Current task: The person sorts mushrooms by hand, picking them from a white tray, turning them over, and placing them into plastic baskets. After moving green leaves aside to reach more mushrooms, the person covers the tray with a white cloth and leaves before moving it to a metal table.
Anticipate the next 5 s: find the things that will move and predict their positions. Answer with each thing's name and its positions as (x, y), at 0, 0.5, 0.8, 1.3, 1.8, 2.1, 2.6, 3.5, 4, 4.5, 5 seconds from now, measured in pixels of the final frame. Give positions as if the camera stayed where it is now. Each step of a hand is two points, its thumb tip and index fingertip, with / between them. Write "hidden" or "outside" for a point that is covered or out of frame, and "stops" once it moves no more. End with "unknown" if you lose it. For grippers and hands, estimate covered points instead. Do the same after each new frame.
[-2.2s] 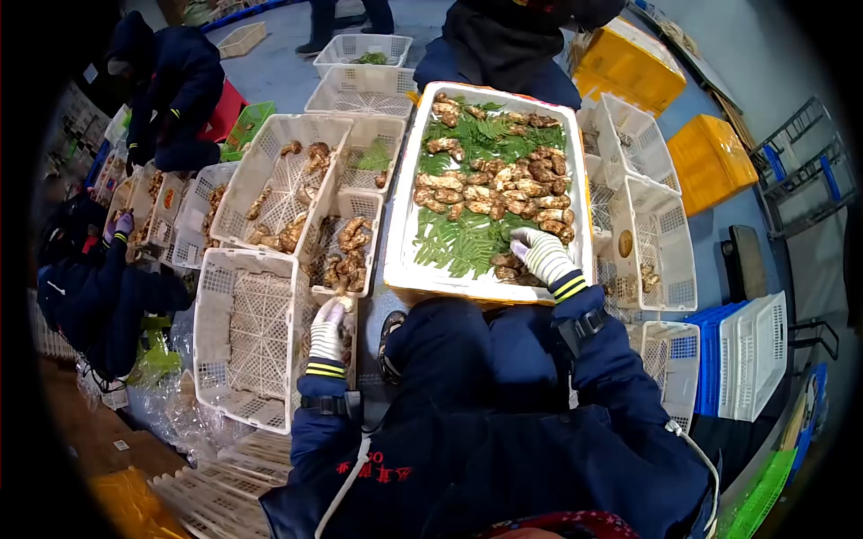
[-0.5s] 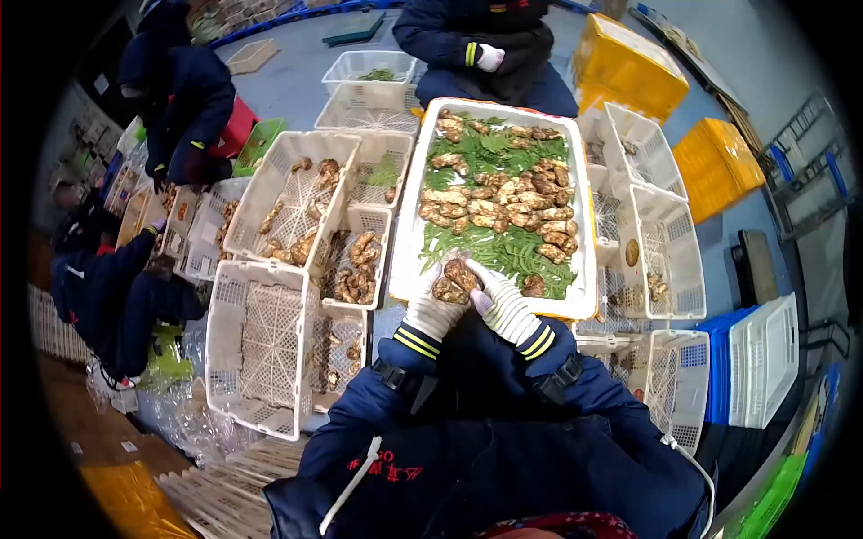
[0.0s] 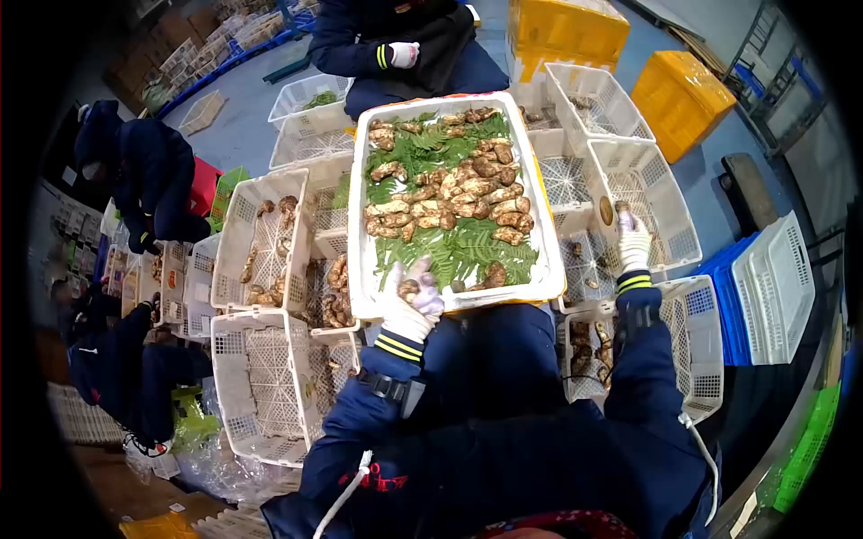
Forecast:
small brown-capped mushroom: (409, 288) (409, 283) (406, 276) (504, 224) hidden hidden hidden hidden hidden hidden hidden
stubby brown mushroom: (624, 212) (638, 236) (638, 236) (638, 236) hidden hidden hidden hidden hidden hidden hidden
thick mottled mushroom: (494, 276) (494, 276) (494, 276) (494, 276) (499, 269) (468, 258) (425, 262) (274, 269) hidden hidden hidden
tiny button mushroom: (458, 286) (458, 286) (458, 286) (458, 286) (458, 286) (458, 286) hidden hidden (458, 267) (372, 328) (320, 364)
slender pale-stemmed mushroom: (510, 236) (510, 236) (510, 236) (510, 236) (510, 236) (510, 236) (510, 236) (510, 236) (510, 236) (510, 236) (504, 209)
left hand: (393, 262)/(427, 256) (382, 260)/(412, 254) (371, 270)/(399, 252) (416, 254)/(434, 242) (512, 277)/(488, 259) (460, 239)/(464, 229) (396, 262)/(413, 231) (257, 258)/(274, 255) (334, 254)/(347, 245) (398, 295)/(411, 285) (300, 362)/(316, 355)
right hand: (623, 208)/(625, 212) (500, 256)/(494, 240) (417, 287)/(425, 269) (498, 229)/(504, 226) (625, 215)/(619, 215) (561, 221)/(558, 208) (448, 260)/(445, 263) (443, 280)/(476, 277) (464, 268)/(454, 266) (435, 300)/(430, 280) (496, 224)/(495, 220)

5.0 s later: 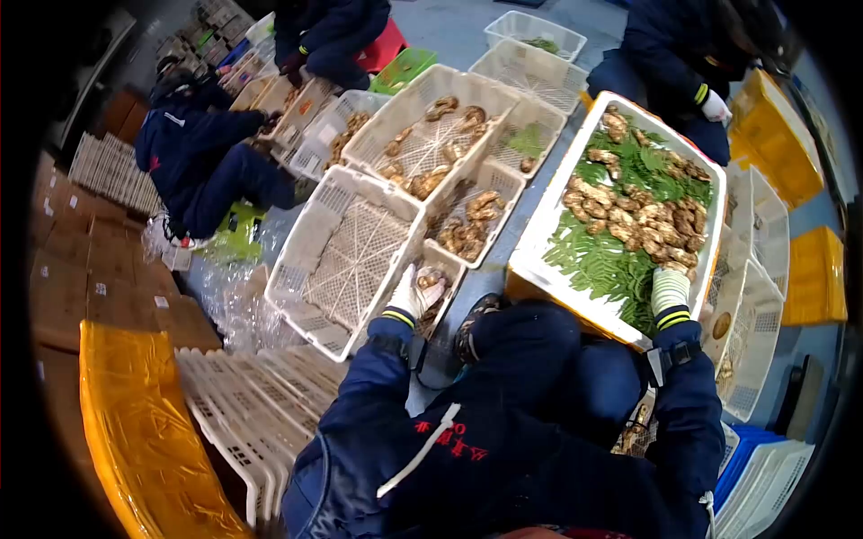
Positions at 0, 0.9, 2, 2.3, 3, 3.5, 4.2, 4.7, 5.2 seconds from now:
slender pale-stemmed mushroom: (673, 268) (648, 293) (580, 277) (583, 282) (692, 323) (740, 343) stops
large dark-capped mushroom: hidden hidden hidden (651, 246) (651, 246) (650, 233) (621, 255) (595, 242) (624, 269)
left hand: (409, 265)/(429, 269) (402, 254)/(415, 255) (603, 285)/(614, 267) (617, 303)/(620, 267) (618, 268)/(624, 261) (605, 257)/(611, 247) (607, 264)/(624, 264) (600, 259)/(619, 262) (633, 296)/(629, 289)
right hand: (662, 277)/(662, 272) (659, 287)/(665, 269) (616, 310)/(637, 293) (645, 309)/(617, 301) (752, 354)/(743, 350) (659, 238)/(654, 226) (632, 278)/(663, 251) (648, 260)/(658, 241) (636, 259)/(625, 250)

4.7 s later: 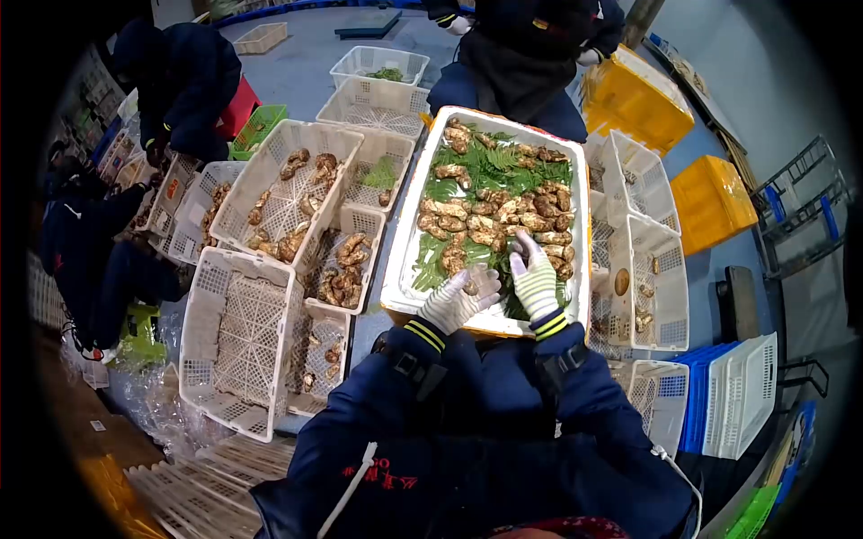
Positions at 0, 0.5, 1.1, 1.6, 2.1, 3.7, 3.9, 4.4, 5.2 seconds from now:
large dark-capped mushroom: (453, 257) (489, 273) (506, 271) (510, 274) (527, 272) (523, 273) (510, 275) (494, 258) (656, 337)
left hand: (462, 271)/(484, 267) (507, 294)/(504, 288) (510, 292)/(505, 290) (516, 298)/(513, 300) (502, 282)/(509, 290) (499, 273)/(507, 296) (497, 271)/(508, 296) (478, 268)/(498, 294) (494, 278)/(501, 284)
right hand: (514, 255)/(519, 234) (498, 260)/(486, 254) (531, 256)/(516, 246) (531, 259)/(512, 246) (538, 254)/(510, 247) (529, 267)/(500, 261) (527, 263)/(506, 257) (537, 259)/(510, 258) (648, 344)/(633, 339)

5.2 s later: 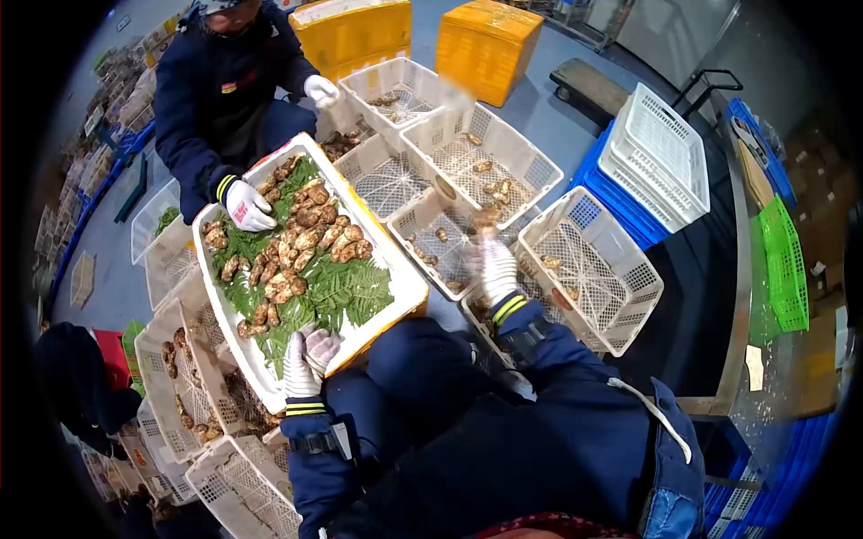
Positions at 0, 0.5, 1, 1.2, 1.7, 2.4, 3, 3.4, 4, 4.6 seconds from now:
large dark-capped mushroom: (485, 221) (505, 297) hidden hidden hidden hidden hidden hidden hidden hidden
plump brown and cream mushroom: (285, 287) (285, 287) (285, 287) (285, 293) (290, 320) (304, 324) (294, 336) (210, 364) (171, 404) hidden
left hand: (292, 334)/(311, 325) (282, 338)/(293, 324) (269, 343)/(275, 325) (271, 344)/(275, 325) (280, 335)/(288, 321) (311, 335)/(299, 328) (308, 341)/(296, 333) (220, 374)/(218, 369) (208, 380)/(210, 368) (258, 356)/(259, 341)
right hand: (486, 233)/(473, 240) (501, 297)/(504, 288) (295, 288)/(294, 269) (290, 300)/(289, 271) (300, 325)/(278, 304) (322, 318)/(305, 299) (308, 313)/(305, 310) (309, 310)/(307, 311) (269, 322)/(263, 313) (264, 301)/(260, 309)

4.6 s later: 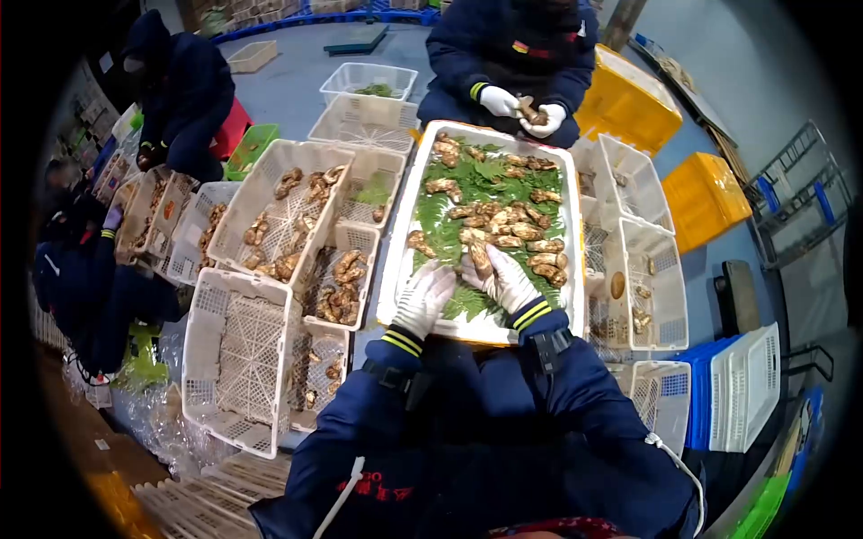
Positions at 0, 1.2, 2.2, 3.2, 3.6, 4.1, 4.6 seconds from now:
tapered brown and cream mushroom: (480, 259) (479, 299) (598, 290) (484, 299) stops
round-capped mottled mushroom: (421, 244) (421, 244) (444, 258) (466, 320) stops
left hand: (429, 274)/(435, 262) (483, 289)/(492, 281) (450, 244)/(447, 225) (472, 291)/(481, 291) (472, 287)/(481, 288) stops
right hand: (490, 246)/(475, 246) (489, 295)/(485, 281) (609, 295)/(600, 288) (484, 304)/(489, 287) (486, 302)/(489, 287) (480, 309)/(487, 280) (482, 308)/(486, 289)

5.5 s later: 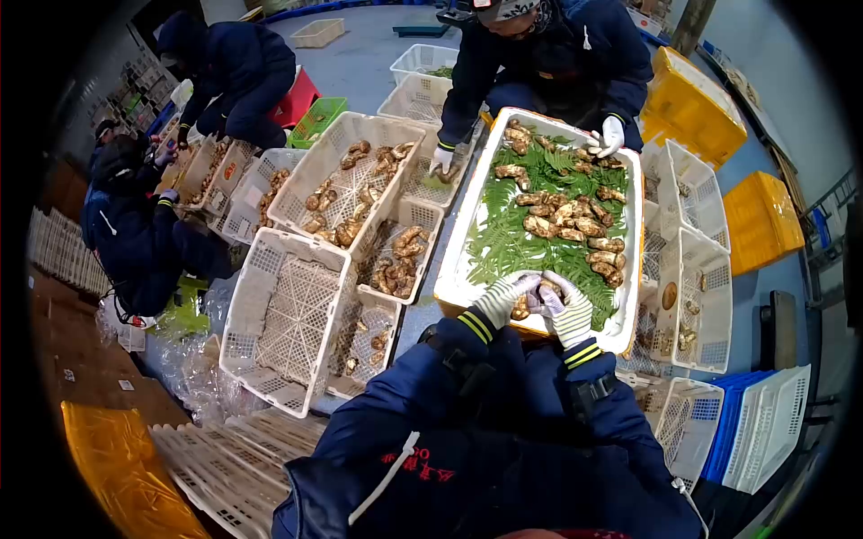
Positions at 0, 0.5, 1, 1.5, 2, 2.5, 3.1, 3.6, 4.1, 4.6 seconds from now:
tapered brown and cream mushroom: (549, 287) (551, 288) (544, 283) (489, 280) hidden hidden hidden hidden hidden hidden
round-capped mottled mushroom: (519, 307) (522, 307) (521, 302) (473, 313) (374, 310) (479, 274) (530, 282) (532, 280) (447, 236) hidden
left hand: (534, 278)/(544, 276) (537, 282)/(545, 288) (532, 267)/(542, 276) (477, 283)/(485, 272) (353, 290)/(365, 286) (460, 246)/(478, 236) (514, 267)/(526, 262) (517, 272)/(522, 266) (429, 226)/(440, 228) (416, 209)/(429, 203)
right hand: (543, 290)/(547, 276) (547, 289)/(550, 278) (552, 286)/(550, 270) (546, 282)/(546, 268) (541, 282)/(536, 273) (510, 303)/(527, 269) (526, 295)/(542, 261) (532, 292)/(537, 267) (540, 281)/(536, 271) (533, 282)/(526, 275)

